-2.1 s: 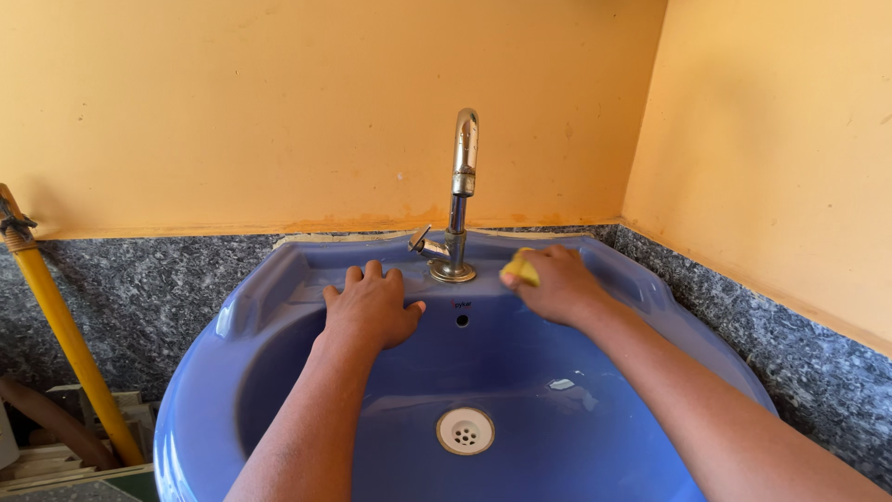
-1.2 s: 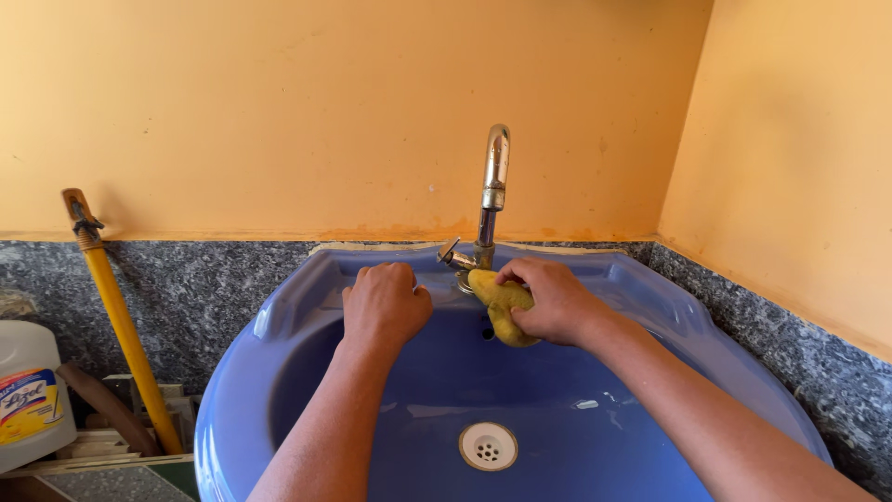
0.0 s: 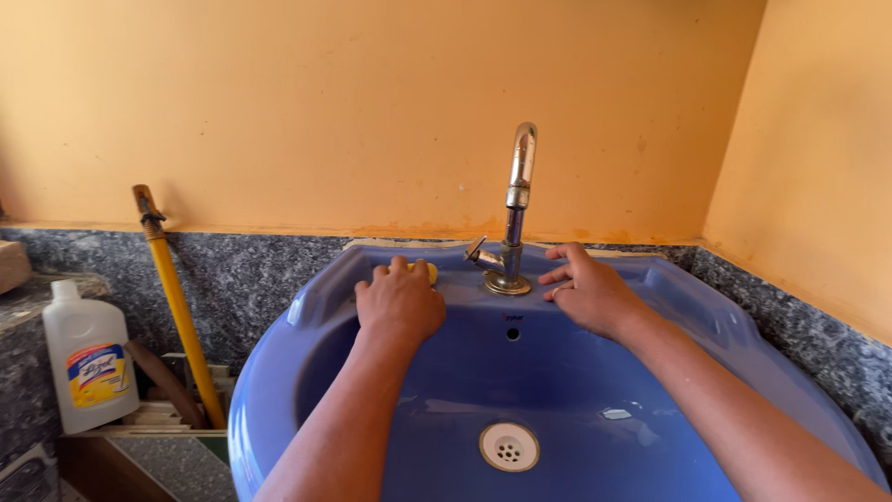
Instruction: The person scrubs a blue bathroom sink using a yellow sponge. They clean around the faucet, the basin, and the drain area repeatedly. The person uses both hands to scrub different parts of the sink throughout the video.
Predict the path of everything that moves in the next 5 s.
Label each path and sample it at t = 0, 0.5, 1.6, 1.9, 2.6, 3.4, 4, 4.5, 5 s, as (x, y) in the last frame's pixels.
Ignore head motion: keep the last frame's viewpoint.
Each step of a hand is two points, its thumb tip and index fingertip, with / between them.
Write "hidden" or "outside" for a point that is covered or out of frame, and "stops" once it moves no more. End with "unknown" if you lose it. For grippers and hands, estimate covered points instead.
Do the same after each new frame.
yellow sponge: (424, 272) (427, 271) (432, 274) (433, 274) (435, 271) (417, 271) (437, 273) (465, 273) (478, 275)
left hand: (432, 296)/(419, 272) (436, 290)/(423, 271) (421, 295)/(414, 275) (432, 290)/(419, 280) (463, 292)/(428, 253) (421, 279)/(406, 270) (424, 280)/(418, 277) (463, 287)/(459, 267) (480, 289)/(475, 269)
right hand: (562, 293)/(551, 256) (552, 300)/(542, 280) (548, 306)/(544, 297) (549, 309)/(546, 299) (548, 309)/(544, 300) (543, 312)/(539, 301) (546, 314)/(543, 305) stops

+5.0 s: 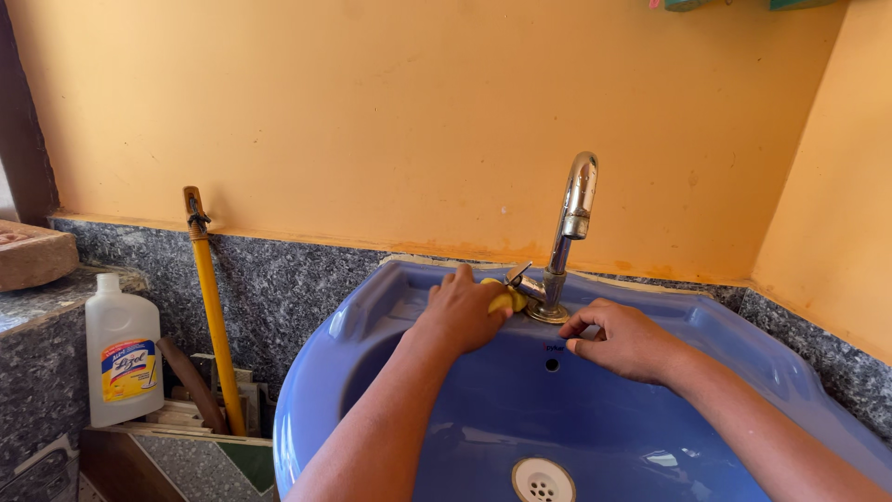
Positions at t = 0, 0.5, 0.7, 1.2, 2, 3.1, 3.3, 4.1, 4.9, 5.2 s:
yellow sponge: (505, 298) (507, 304) (485, 298) (524, 315) (553, 317) (629, 314) (580, 318) (630, 318) (595, 312) (598, 308)
left hand: (507, 313)/(501, 293) (516, 322)/(500, 295) (496, 312)/(464, 296) (549, 364)/(496, 316) (520, 316)/(535, 306) (491, 326)/(489, 303) (496, 330)/(493, 305) (491, 329)/(488, 304) (499, 317)/(478, 299) (501, 318)/(480, 300)
right hand: (571, 348)/(568, 339) (570, 349)/(566, 339) (571, 349)/(566, 341) (569, 341)/(566, 328) (555, 333)/(543, 301) (609, 324)/(627, 301) (570, 331)/(567, 306) (619, 324)/(638, 303) (572, 320)/(601, 280) (595, 328)/(604, 290)

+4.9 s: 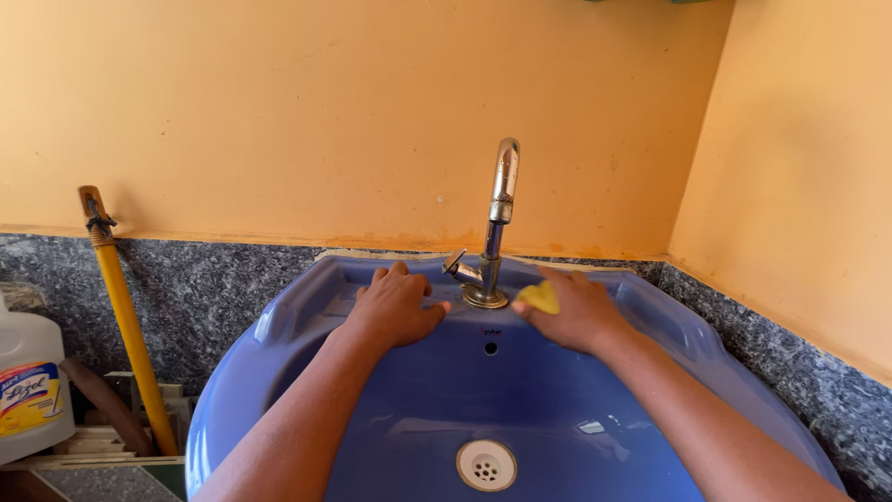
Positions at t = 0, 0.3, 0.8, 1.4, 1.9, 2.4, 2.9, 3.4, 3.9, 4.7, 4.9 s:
yellow sponge: (538, 298) (541, 294) (538, 296) (569, 305) (627, 285) (682, 360) (746, 482) outside outside outside outside
left hand: (445, 311)/(424, 294) (447, 312)/(426, 295) (445, 315)/(424, 298) (454, 311)/(429, 277) (476, 321)/(457, 293) (420, 355)/(404, 328) (346, 408)/(310, 388) (305, 347)/(289, 356) (331, 360)/(286, 361) (340, 378)/(295, 371) (338, 382)/(296, 373)
right hand: (516, 308)/(543, 267) (538, 314)/(546, 277) (540, 318)/(558, 290) (561, 318)/(576, 287) (620, 275)/(634, 254) (675, 355)/(671, 348) outside/(712, 468) outside outside outside outside

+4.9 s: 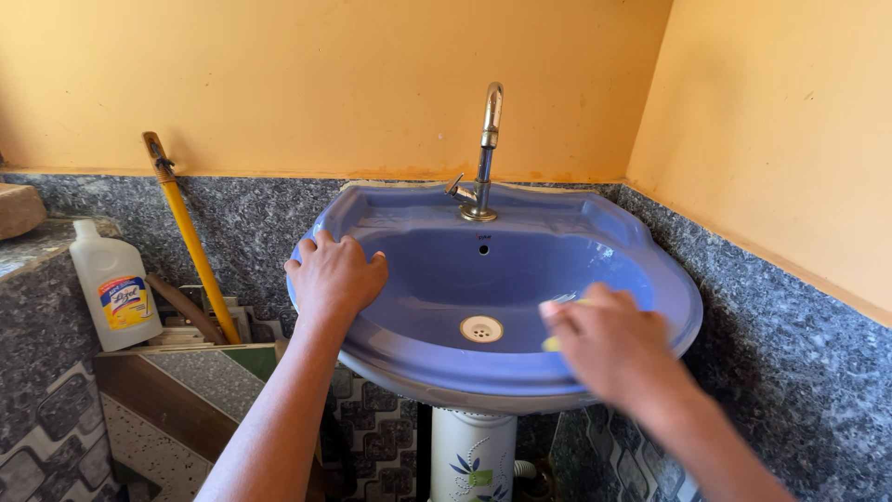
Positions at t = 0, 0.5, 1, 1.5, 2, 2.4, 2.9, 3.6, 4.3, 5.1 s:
yellow sponge: (555, 340) (518, 316) (348, 275) (360, 259) (434, 290) (495, 316) (573, 349) (485, 332) (459, 323) (435, 347)
left hand: (379, 257)/(348, 257) (356, 253)/(320, 249) (329, 216)/(352, 235) (314, 208)/(330, 234) (316, 227)/(297, 217) (379, 227)/(354, 208) (392, 309)/(379, 266) (392, 274)/(404, 230) (388, 282)/(405, 234) (385, 280)/(402, 232)
right hand: (556, 310)/(568, 350) (496, 329)/(511, 315) (333, 319)/(347, 295) (344, 267)/(334, 232) (307, 272)/(295, 260) (358, 298)/(342, 292) (565, 330)/(581, 348) (462, 345)/(454, 321) (446, 329)/(441, 305) (439, 358)/(419, 335)

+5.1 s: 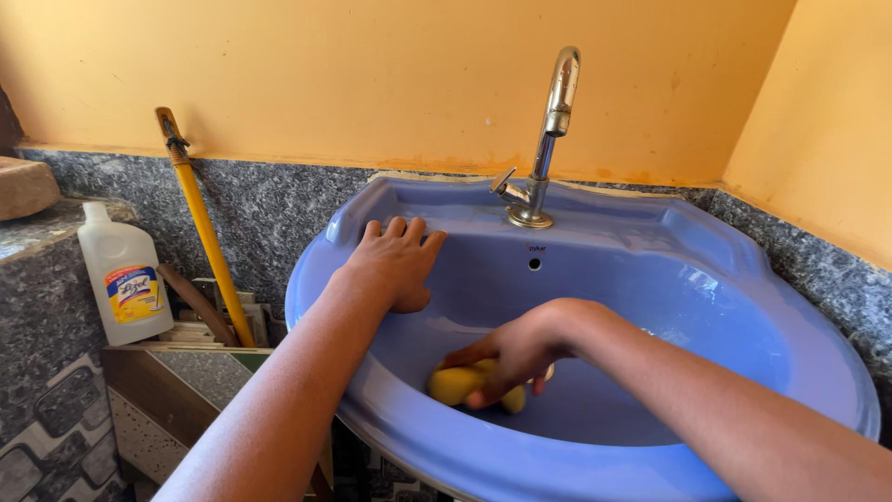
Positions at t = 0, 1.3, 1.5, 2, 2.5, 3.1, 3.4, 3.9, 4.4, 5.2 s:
yellow sponge: (471, 385) (494, 239) (473, 257) (466, 249) (483, 236) (518, 261) (534, 281) (594, 296) (626, 317) (621, 291)
left hand: (413, 293)/(438, 234) (425, 288)/(422, 204) (423, 296)/(426, 214) (425, 300)/(426, 216) (425, 300)/(426, 217) (423, 301)/(426, 241) (413, 297)/(429, 242) (432, 285)/(439, 240) (460, 304)/(469, 277) (452, 321)/(460, 305)
right hand: (477, 404)/(452, 364) (501, 279)/(479, 225) (494, 294)/(457, 251) (493, 288)/(464, 235) (506, 257)/(504, 225) (543, 286)/(512, 247) (562, 289)/(534, 259) (628, 296)/(598, 264) (640, 313)/(640, 288) (625, 298)/(640, 273)

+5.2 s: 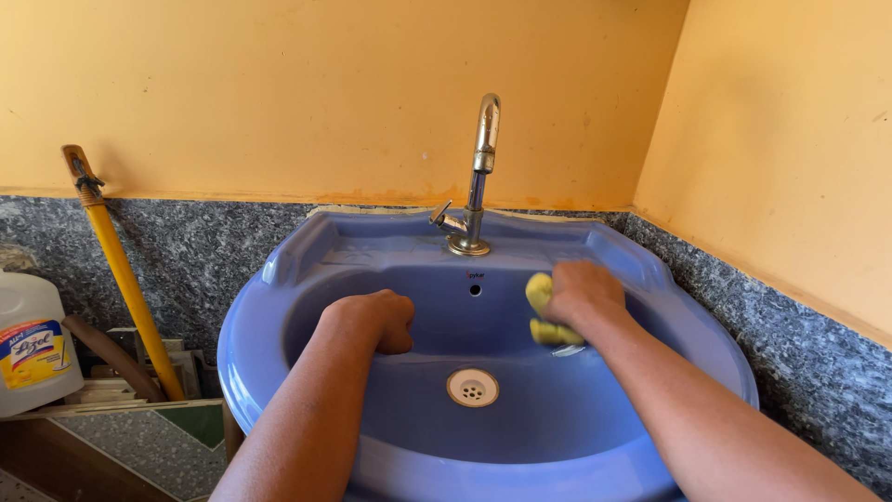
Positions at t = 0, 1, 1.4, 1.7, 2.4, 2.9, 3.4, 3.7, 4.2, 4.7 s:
yellow sponge: (548, 308) (449, 425) (484, 394) (414, 426) (416, 418) (447, 432) (509, 435) (510, 416) (463, 282) (467, 256)
left hand: (397, 347)/(404, 332) (392, 348)/(379, 347) (393, 317)/(403, 315) (396, 317)/(404, 314) (400, 321)/(407, 316) (395, 335)/(401, 327) (408, 316)/(413, 290) (400, 303)/(400, 268) (383, 330)/(399, 265) (374, 322)/(390, 266)
right hand: (551, 314)/(563, 291) (422, 432)/(452, 400) (491, 405)/(460, 364) (430, 448)/(391, 406) (413, 437)/(393, 395) (460, 467)/(432, 417) (499, 463)/(501, 438) (512, 445)/(485, 393) (468, 318)/(470, 271) (467, 300)/(472, 251)

